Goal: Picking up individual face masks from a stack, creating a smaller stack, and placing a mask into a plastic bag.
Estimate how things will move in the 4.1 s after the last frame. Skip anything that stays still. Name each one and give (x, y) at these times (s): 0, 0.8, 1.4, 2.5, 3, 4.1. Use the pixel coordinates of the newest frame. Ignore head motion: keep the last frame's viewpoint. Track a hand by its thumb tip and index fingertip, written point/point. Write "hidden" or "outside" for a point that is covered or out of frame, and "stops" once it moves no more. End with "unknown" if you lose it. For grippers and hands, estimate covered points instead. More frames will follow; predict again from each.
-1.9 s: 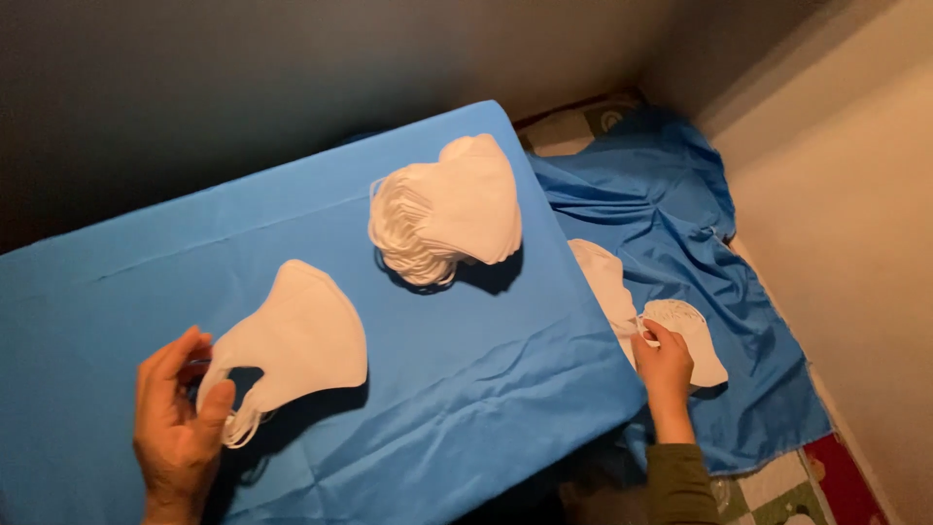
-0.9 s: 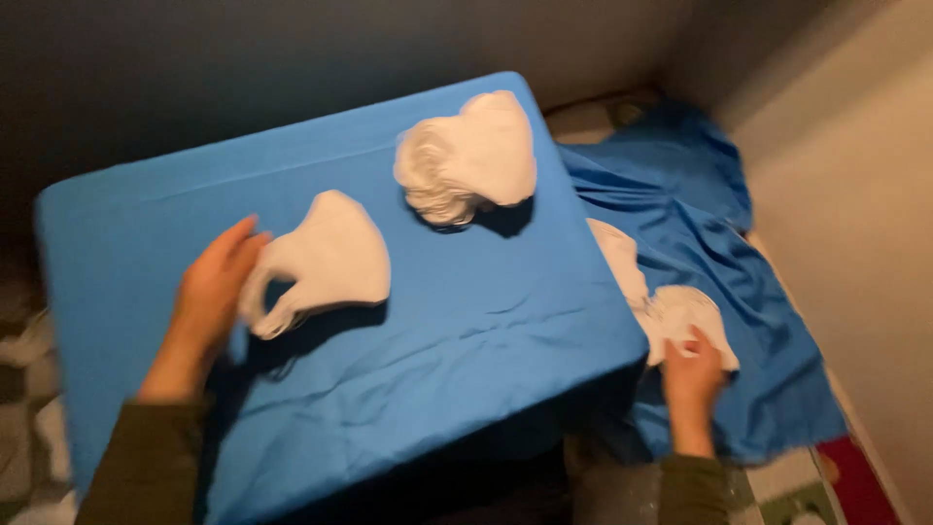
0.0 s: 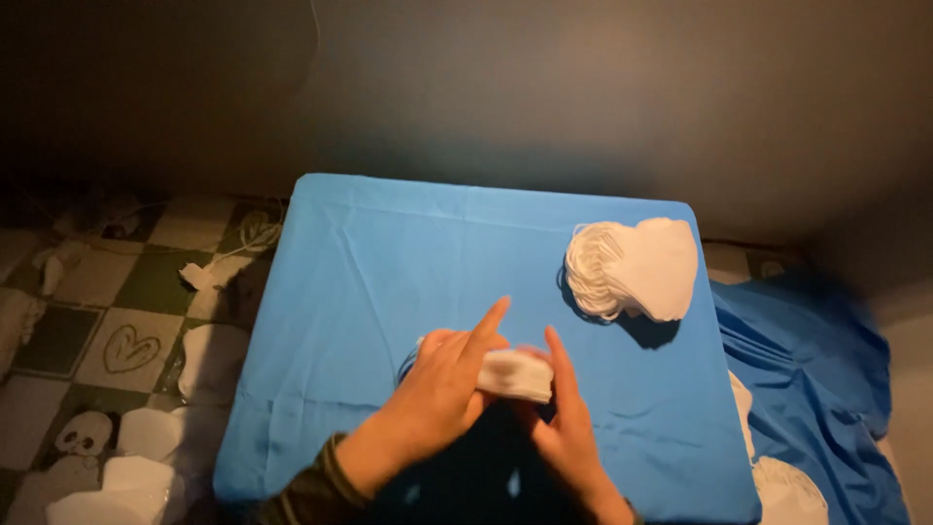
small stack of white face masks: (493, 372) (480, 379) (475, 388) (477, 380) (466, 376) (457, 380)
left hand: (474, 389)/(505, 321) (474, 403)/(494, 343) (471, 396)/(488, 345) (460, 396)/(492, 361) (462, 393)/(484, 364) (466, 393)/(470, 364)
right hand: (513, 401)/(552, 332) (506, 422)/(533, 350) (499, 402)/(512, 360) (510, 416)/(534, 351) (529, 415)/(567, 346) (486, 409)/(501, 352)

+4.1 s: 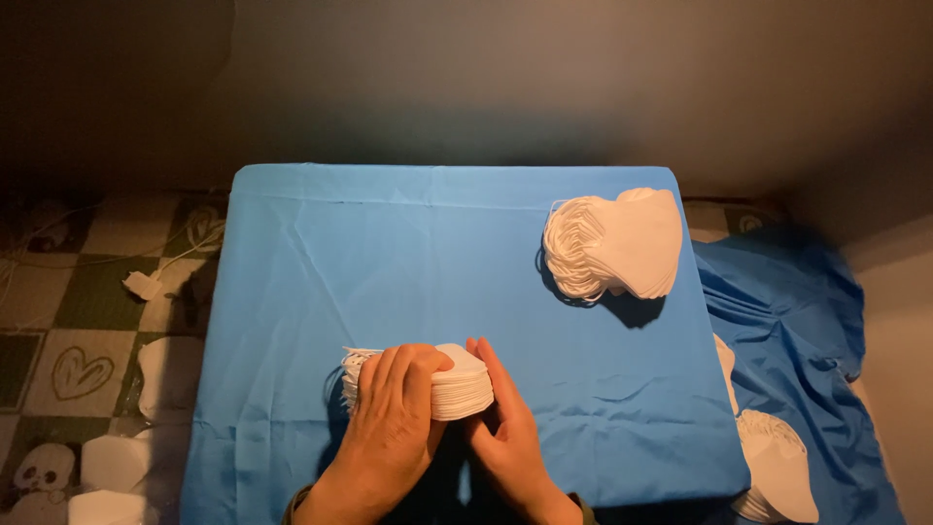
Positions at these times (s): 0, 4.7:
small stack of white face masks: (434, 382) (474, 368)
left hand: (445, 396)/(447, 365) (353, 380)/(362, 356)
right hand: (469, 407)/(480, 343) (725, 347)/(707, 322)

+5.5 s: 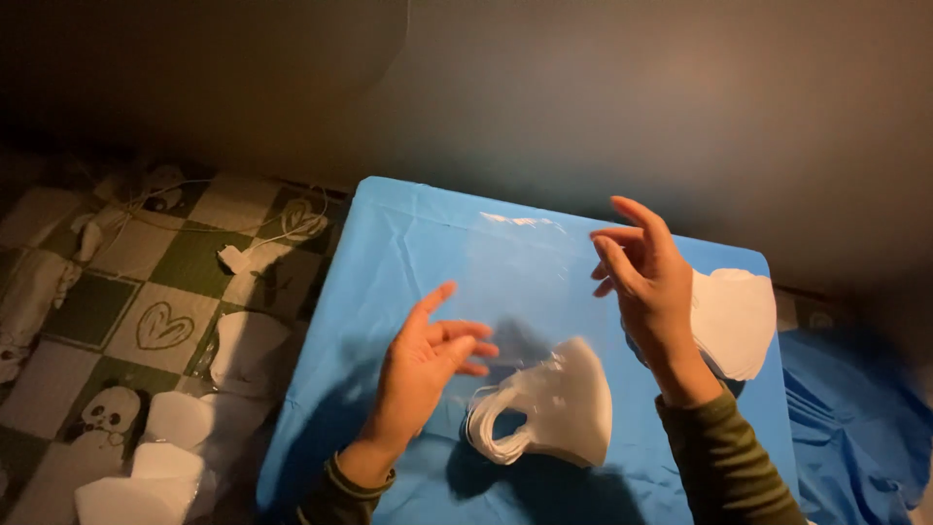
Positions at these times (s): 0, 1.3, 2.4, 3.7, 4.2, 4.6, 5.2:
small stack of white face masks: (554, 408) (550, 411) (506, 391) (516, 370) (514, 363) (508, 357) (517, 339)
clear plastic bag: (522, 292) (488, 283) (501, 281) (514, 282) (517, 289) stops
left hand: (471, 342)/(459, 291) (465, 310)/(483, 293) (488, 318)/(500, 312) (511, 359)/(491, 317) (501, 351)/(491, 316) (495, 342)/(485, 315) (467, 339)/(483, 331)
right hand: (606, 243)/(609, 210) (575, 427)/(585, 399) (553, 401)/(514, 368) (554, 370)/(550, 339) (543, 405)/(523, 346) (532, 365)/(521, 338) (547, 352)/(520, 322)

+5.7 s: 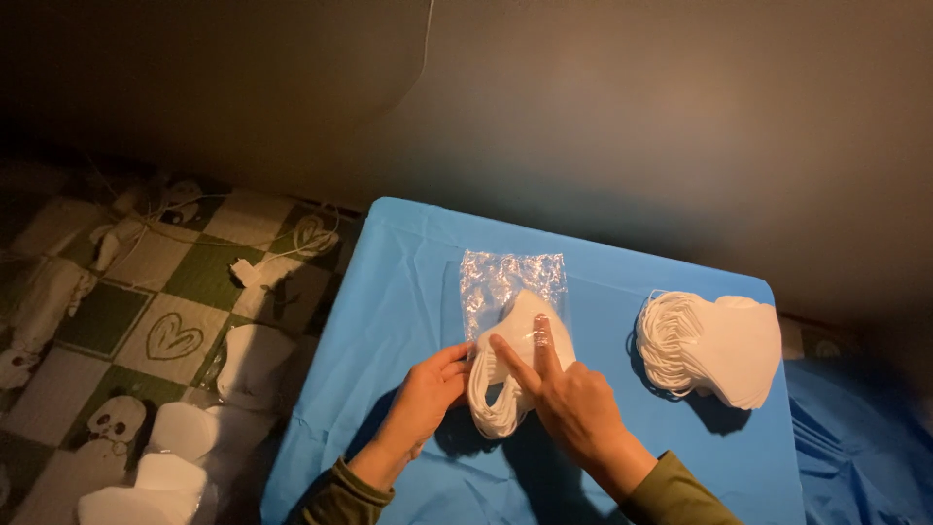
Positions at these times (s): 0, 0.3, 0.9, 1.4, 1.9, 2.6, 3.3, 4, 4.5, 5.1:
small stack of white face masks: (519, 354) (517, 336) (496, 328) (491, 323) (487, 318) (492, 327) (508, 344) (510, 346) (508, 349) (502, 341)
clear plastic bag: (513, 318) (507, 324) (490, 333) (478, 336) (476, 332) (483, 341) (497, 358) (499, 363) (499, 365) (494, 350)
left hand: (478, 372)/(481, 345) (493, 398)/(502, 376) (480, 427)/(485, 378) (485, 401)/(462, 327) (451, 353)/(464, 321) (487, 378)/(461, 308) (483, 384)/(507, 342) (450, 381)/(500, 357) (456, 393)/(485, 385) (466, 436)/(469, 387)
right hand: (551, 372)/(496, 341) (537, 356)/(490, 320) (509, 366)/(475, 326) (515, 404)/(512, 379) (514, 366)/(498, 343) (489, 425)/(492, 381) (507, 477)/(487, 443) (553, 466)/(531, 433) (559, 449)/(540, 421) (551, 416)/(544, 403)

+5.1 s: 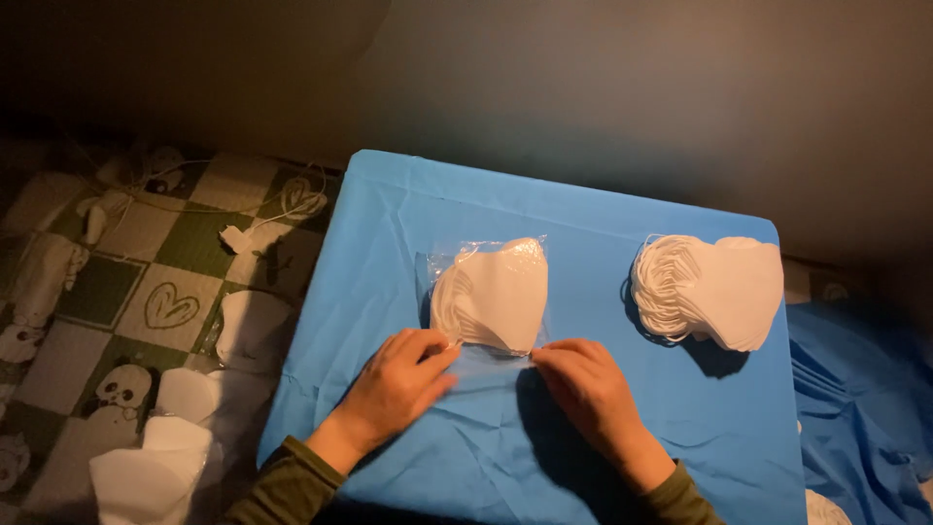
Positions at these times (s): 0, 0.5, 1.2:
small stack of white face masks: (493, 298) (492, 300) (444, 336)
clear plastic bag: (484, 306) (483, 301) (441, 341)
left hand: (460, 393)/(460, 344) (443, 330)/(427, 332) (395, 392)/(387, 356)
right hand: (544, 370)/(537, 357) (534, 329)/(545, 329) (531, 361)/(543, 364)

